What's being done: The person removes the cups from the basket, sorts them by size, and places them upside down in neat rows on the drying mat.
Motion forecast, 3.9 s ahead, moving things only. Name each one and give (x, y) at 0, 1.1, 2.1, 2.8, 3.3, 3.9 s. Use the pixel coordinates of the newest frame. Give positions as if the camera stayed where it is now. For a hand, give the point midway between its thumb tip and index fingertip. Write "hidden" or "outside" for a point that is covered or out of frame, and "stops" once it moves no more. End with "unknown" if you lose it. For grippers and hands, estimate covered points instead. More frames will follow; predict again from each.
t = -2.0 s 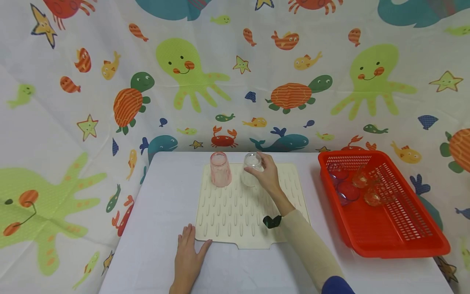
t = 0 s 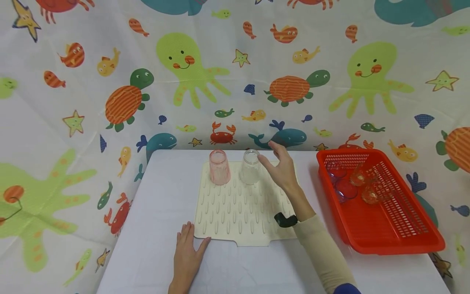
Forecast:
small blue translucent cup: (346, 192) (346, 192) (346, 192) (346, 192) (346, 192) (343, 201)
right hand: (261, 150) (293, 149) (339, 163) (357, 181) (348, 188) (343, 196)

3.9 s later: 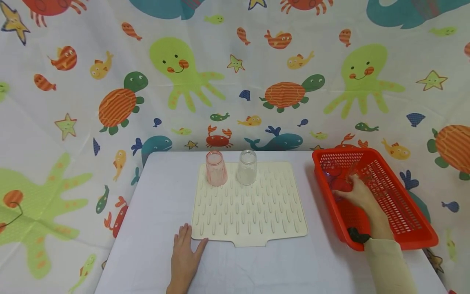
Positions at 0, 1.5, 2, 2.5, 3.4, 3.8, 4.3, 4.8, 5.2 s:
small blue translucent cup: (342, 189) (345, 185) (346, 180) (350, 174) (330, 178) (316, 183) (297, 193) (274, 204) (270, 210)
right hand: (338, 184) (342, 183) (344, 178) (348, 171) (326, 175) (310, 181) (289, 194) (265, 205) (259, 209)

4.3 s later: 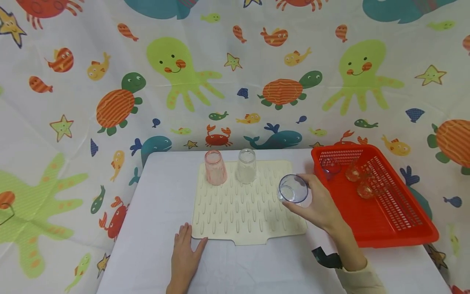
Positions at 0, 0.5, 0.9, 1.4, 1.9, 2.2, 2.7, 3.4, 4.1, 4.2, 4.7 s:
small blue translucent cup: (292, 189) (270, 201) (265, 206) (260, 210) (253, 219) (252, 222) (250, 225) (248, 226) (244, 222) (243, 222) (240, 225)
left hand: (193, 235) (192, 234) (193, 232) (217, 226) (234, 225) (240, 227) (242, 228) (242, 226) (238, 221) (238, 222) (232, 225)
right hand: (287, 192) (264, 203) (258, 208) (252, 212) (245, 221) (244, 224) (243, 231) (243, 232) (237, 228) (237, 229) (241, 234)

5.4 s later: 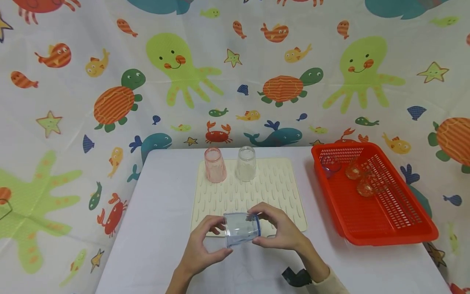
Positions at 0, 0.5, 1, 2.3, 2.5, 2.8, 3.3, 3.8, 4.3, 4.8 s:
small blue translucent cup: (242, 229) (238, 227) (232, 224) (222, 191) (221, 190) (220, 188) stops
left hand: (225, 235) (228, 237) (227, 236) (194, 231) stops
right hand: (245, 227) (242, 220) (235, 213) (218, 186) (216, 186) (215, 184) (211, 182) stops

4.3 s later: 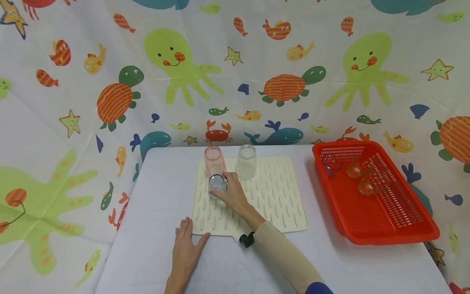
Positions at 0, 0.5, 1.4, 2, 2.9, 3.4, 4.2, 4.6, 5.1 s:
right hand: (211, 182) (210, 179) (214, 175) (227, 172) (249, 171) (266, 166) (297, 165) (315, 162) (331, 160)

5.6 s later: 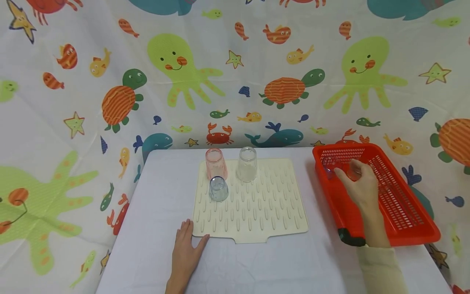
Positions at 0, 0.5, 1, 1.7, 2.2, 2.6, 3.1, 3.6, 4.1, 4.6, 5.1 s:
tall clear cup: (371, 188) (371, 188) (371, 188) (371, 188) (371, 188) (369, 189) (369, 190) (371, 187) (375, 177) (374, 170) (358, 171)
right hand: (342, 165) (361, 161) (370, 165) (375, 178) (377, 183) (375, 183) (374, 184) (377, 180) (379, 172) (378, 164) (358, 164)

